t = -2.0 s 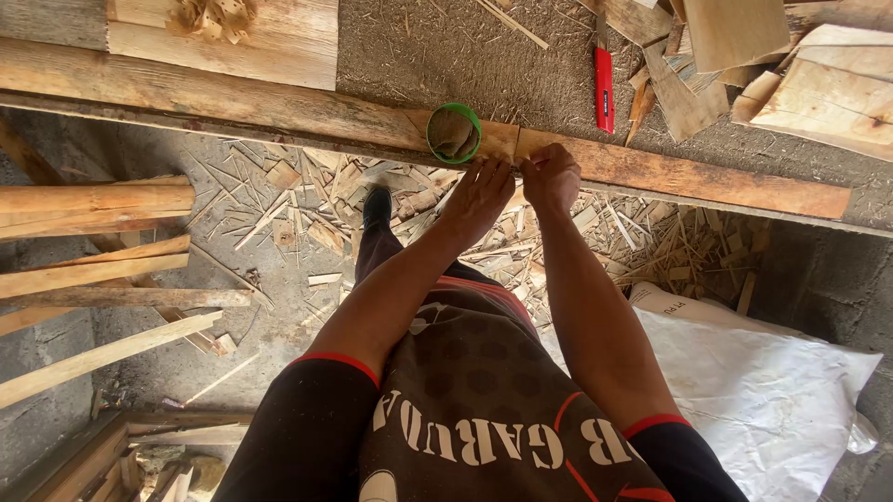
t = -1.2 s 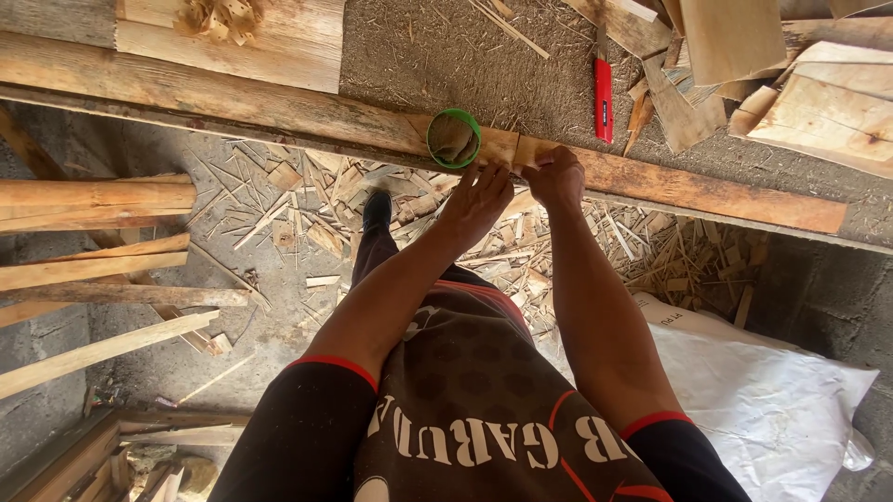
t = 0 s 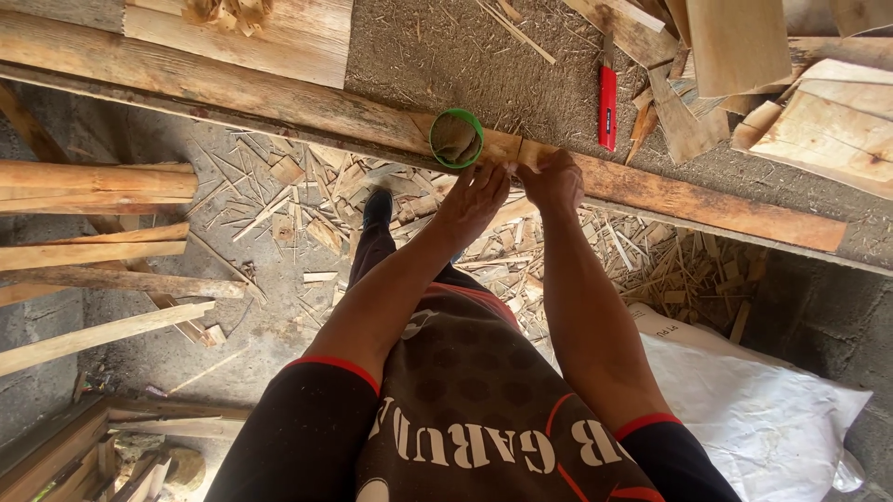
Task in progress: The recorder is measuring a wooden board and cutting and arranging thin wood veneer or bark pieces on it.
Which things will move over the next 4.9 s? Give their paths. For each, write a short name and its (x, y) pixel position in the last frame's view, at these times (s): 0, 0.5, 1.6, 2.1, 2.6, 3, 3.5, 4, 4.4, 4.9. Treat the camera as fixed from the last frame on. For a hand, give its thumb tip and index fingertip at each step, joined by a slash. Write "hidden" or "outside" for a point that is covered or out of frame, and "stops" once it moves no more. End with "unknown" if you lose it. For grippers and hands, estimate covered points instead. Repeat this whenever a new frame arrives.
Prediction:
short brown paper tape strip: hidden hidden hidden hidden hidden (228, 18) (216, 31) (325, 94) (430, 155) (457, 158)
left hand: (493, 201)/(506, 169) (485, 201)/(506, 169) (369, 186)/(359, 173) (222, 48)/(225, 43) (235, 24)/(231, 28) (234, 35)/(228, 30) (214, 37)/(220, 36) (380, 112)/(383, 101) (414, 160)/(420, 139) (440, 154)/(441, 149)
right hand: (509, 167)/(546, 166) (515, 174)/(542, 166) (554, 174)/(555, 171) (525, 202)/(529, 198) (514, 206)/(517, 202) (505, 189)/(508, 186) (503, 174)/(505, 171) (403, 120)/(402, 107) (439, 157)/(438, 158) (459, 159)/(468, 154)

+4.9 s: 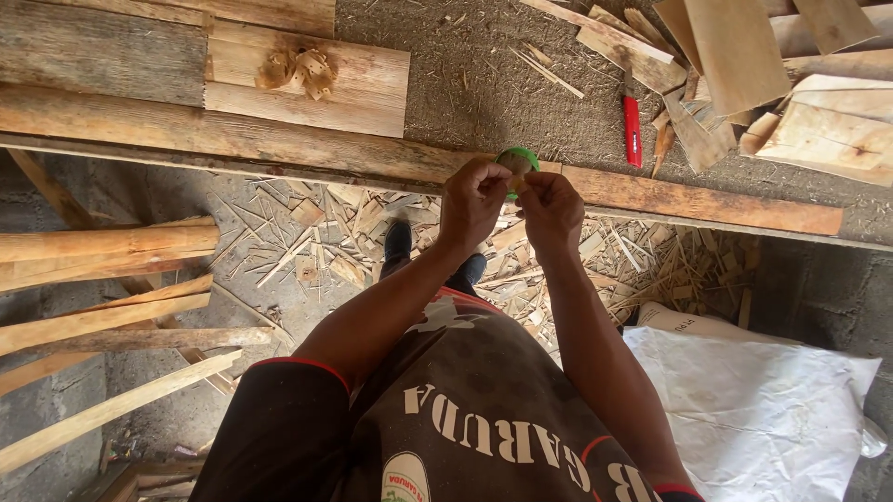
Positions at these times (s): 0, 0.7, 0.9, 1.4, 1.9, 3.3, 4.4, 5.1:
short brown paper tape strip: (518, 181) (509, 171) (510, 170) (519, 169) (521, 170) (514, 162) (341, 146) (304, 137)
left hand: (505, 179)/(506, 174) (512, 169)/(477, 148) (511, 166)/(478, 152) (509, 165)/(484, 159) (514, 165)/(490, 136) (499, 159)/(481, 133) (345, 156)/(318, 137) (334, 175)/(300, 146)
right hand: (518, 182)/(524, 177) (520, 179)/(535, 169) (517, 174)/(534, 169) (534, 181)/(550, 174) (530, 171)/(547, 153) (544, 152)/(543, 143) (361, 145)/(362, 146) (309, 129)/(313, 125)

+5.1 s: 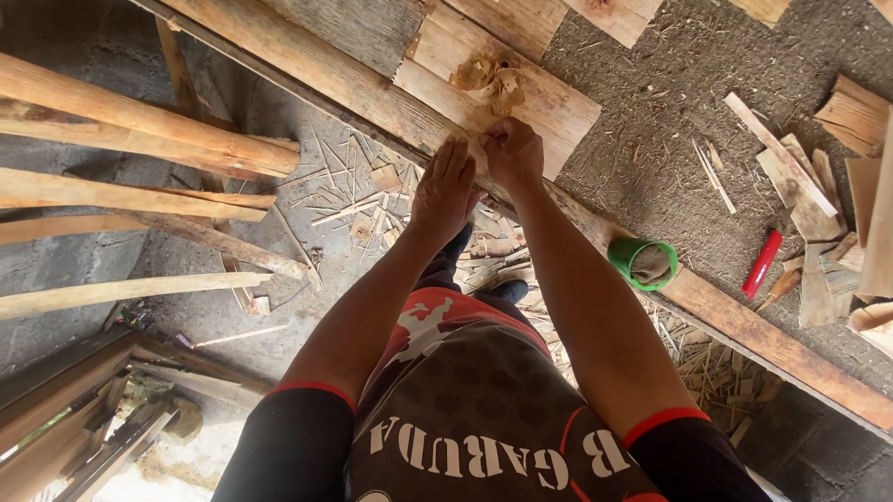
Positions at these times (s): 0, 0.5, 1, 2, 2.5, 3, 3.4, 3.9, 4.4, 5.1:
short brown paper tape strip: (476, 146) (477, 151) (489, 153) (482, 159) (475, 169) stops
left hand: (483, 195)/(470, 155) (479, 186)/(471, 137) (478, 185)/(477, 138) (482, 180)/(475, 133) (474, 173)/(459, 125) (471, 166)/(473, 127) (463, 165)/(453, 119) (444, 181)/(421, 139) (461, 156)/(425, 112) (447, 92)/(454, 80)
right hand: (482, 139)/(486, 136) (482, 136)/(487, 135) (518, 168)/(498, 133) (513, 183)/(492, 143) (515, 184)/(492, 145) (506, 186)/(485, 135) (516, 192)/(508, 150) (544, 252)/(551, 253) (564, 315)/(566, 302) (570, 324)/(574, 310)

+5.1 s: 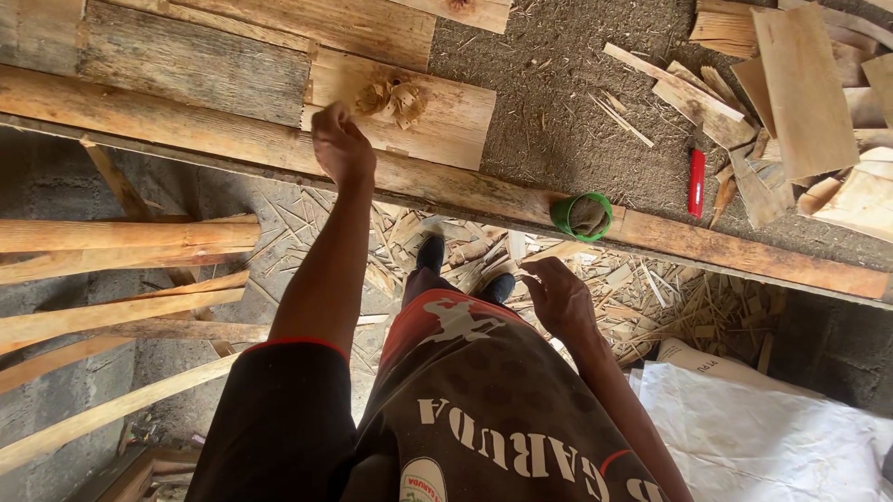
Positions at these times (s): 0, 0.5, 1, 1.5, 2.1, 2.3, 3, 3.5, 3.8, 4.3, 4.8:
short brown paper tape strip: hidden (333, 114) (360, 106) (537, 235) (561, 267) (566, 259) (573, 232) (573, 230) (576, 231) (590, 235) (590, 236)
left hand: (345, 117)/(346, 104) (315, 116)/(328, 113) (345, 103)/(357, 104) (524, 245)/(526, 245) (556, 269)/(563, 266) (569, 270)/(566, 257) (573, 232)/(566, 216) (570, 226)/(542, 214) (568, 223)/(532, 207) (575, 220)/(567, 218) (582, 230)/(572, 211)
right hand: (525, 280)/(524, 266) (528, 279)/(528, 267) (509, 260)/(508, 249) (539, 252)/(532, 244) (565, 266)/(561, 259) (570, 264)/(566, 258) (584, 232)/(586, 225) (579, 231)/(602, 221) (590, 239)/(611, 226) (601, 238)/(620, 227) (602, 236)/(619, 221)

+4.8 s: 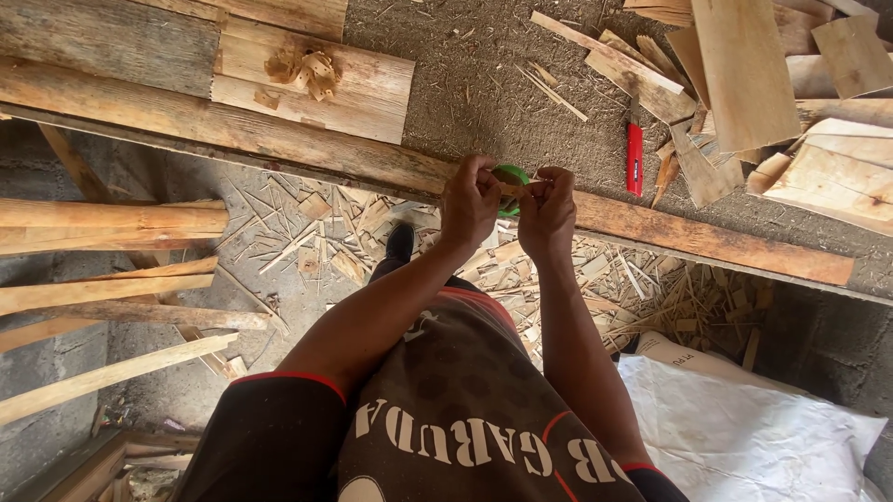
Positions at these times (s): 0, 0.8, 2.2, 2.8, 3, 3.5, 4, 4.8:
short brown paper tape strip: (512, 190) (497, 184) (235, 133) (206, 93) (212, 90) (211, 86) stops
left hand: (504, 184)/(492, 164) (490, 181)/(480, 166) (231, 134)/(228, 130) (195, 117)/(191, 102) (215, 128)/(204, 100) (229, 135)/(210, 95) (237, 127)/(202, 89) (234, 130)/(204, 89)
right hand: (524, 190)/(539, 174) (502, 181)/(518, 172) (229, 108)/(233, 108) (216, 77)/(227, 73) (219, 77)/(228, 72) (213, 76)/(226, 67) (224, 68)/(232, 66) (222, 68)/(239, 67)

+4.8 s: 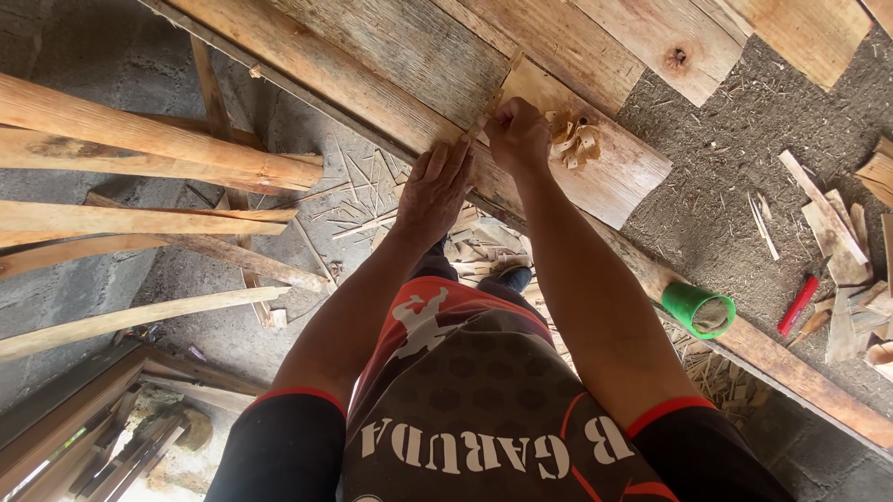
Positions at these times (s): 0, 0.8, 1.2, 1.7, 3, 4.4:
right hand: (482, 119)/(499, 125) (473, 121)/(496, 127) (472, 123)/(498, 126) (466, 133)/(495, 126) (466, 128)/(500, 129) (473, 139)/(502, 118)

